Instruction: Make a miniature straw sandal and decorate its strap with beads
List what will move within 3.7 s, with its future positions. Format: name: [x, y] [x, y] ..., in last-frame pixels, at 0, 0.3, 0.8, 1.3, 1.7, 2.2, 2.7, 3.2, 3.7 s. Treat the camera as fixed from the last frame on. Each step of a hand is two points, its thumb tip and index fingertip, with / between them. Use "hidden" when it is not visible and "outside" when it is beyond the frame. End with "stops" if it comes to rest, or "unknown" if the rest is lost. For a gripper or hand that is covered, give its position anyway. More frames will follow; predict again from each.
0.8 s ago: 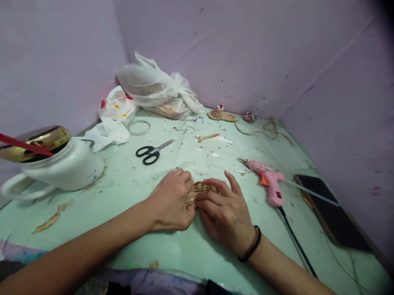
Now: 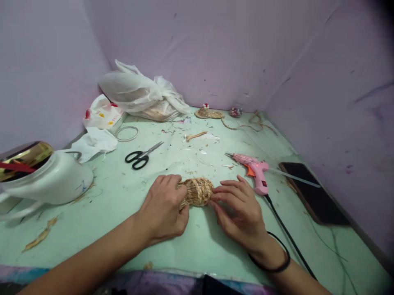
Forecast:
miniature woven straw sandal: [192, 193] [194, 193] [195, 191] [193, 191] [195, 192] [193, 192] [202, 213] [200, 212] [199, 205]
left hand: [186, 205]/[185, 199] [187, 202]/[187, 201] [187, 201]/[188, 201] [188, 201]/[187, 201] [188, 201]/[187, 200] [187, 202]/[186, 200] [187, 198]/[185, 204] [179, 178]/[183, 183] [196, 184]/[195, 189]
right hand: [215, 200]/[212, 201] [223, 189]/[219, 189] [210, 200]/[207, 199] [209, 200]/[208, 202] [216, 202]/[211, 201] [209, 206]/[202, 208] [201, 195]/[201, 180] [250, 169]/[261, 180] unknown

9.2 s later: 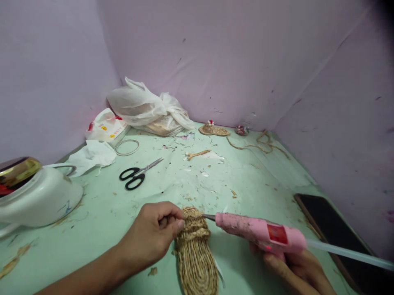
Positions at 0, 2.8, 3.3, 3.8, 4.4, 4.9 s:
pink hot glue gun: [268, 234] hidden hidden hidden [267, 201] [269, 201]
left hand: [184, 223]/[182, 226] [185, 245]/[199, 246] [184, 247]/[199, 246] [183, 238]/[196, 240] [182, 239]/[194, 242] [184, 236]/[196, 238]

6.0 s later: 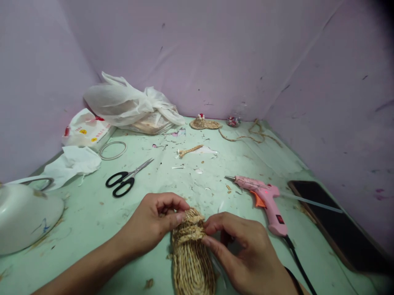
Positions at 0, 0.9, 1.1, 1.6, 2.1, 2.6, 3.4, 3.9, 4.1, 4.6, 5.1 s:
left hand: [189, 217]/[189, 213] [190, 221]/[193, 223] [192, 229]/[193, 224] [191, 229]/[196, 229] stops
right hand: [207, 239]/[204, 237] [208, 238]/[205, 238] [208, 238]/[204, 238] [208, 237]/[204, 239] [207, 234]/[202, 229] [205, 234]/[199, 216] [204, 233]/[196, 220] stops

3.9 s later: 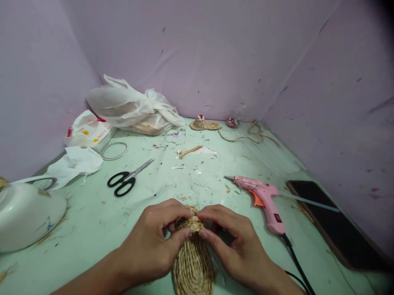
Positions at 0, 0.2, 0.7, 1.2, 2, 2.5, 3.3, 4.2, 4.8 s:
left hand: [188, 228]/[196, 224] [189, 228]/[197, 224] [189, 227]/[196, 225] [190, 227]/[196, 227] [185, 234]/[196, 222] [185, 238]/[196, 225] [187, 230]/[194, 218] stops

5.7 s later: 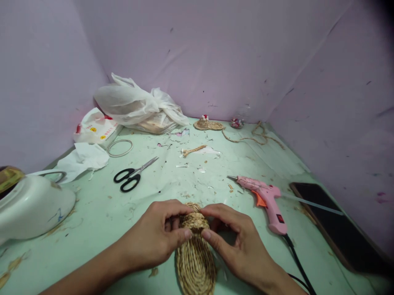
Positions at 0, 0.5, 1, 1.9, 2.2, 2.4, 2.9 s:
miniature woven straw sandal: [195, 249] [195, 252] [195, 252] [211, 218] [202, 221] [202, 222] [196, 214]
left hand: [193, 232]/[200, 220] [156, 180]/[157, 179] [165, 268]/[155, 273] [191, 226]/[182, 235] [195, 243]/[184, 258] [187, 250]/[179, 263] [171, 210]/[178, 209]
right hand: [204, 232]/[199, 216] [255, 195]/[244, 191] [224, 239]/[225, 245] [220, 222]/[212, 202] [208, 215]/[208, 192] [220, 208]/[222, 199] [199, 232]/[201, 222]

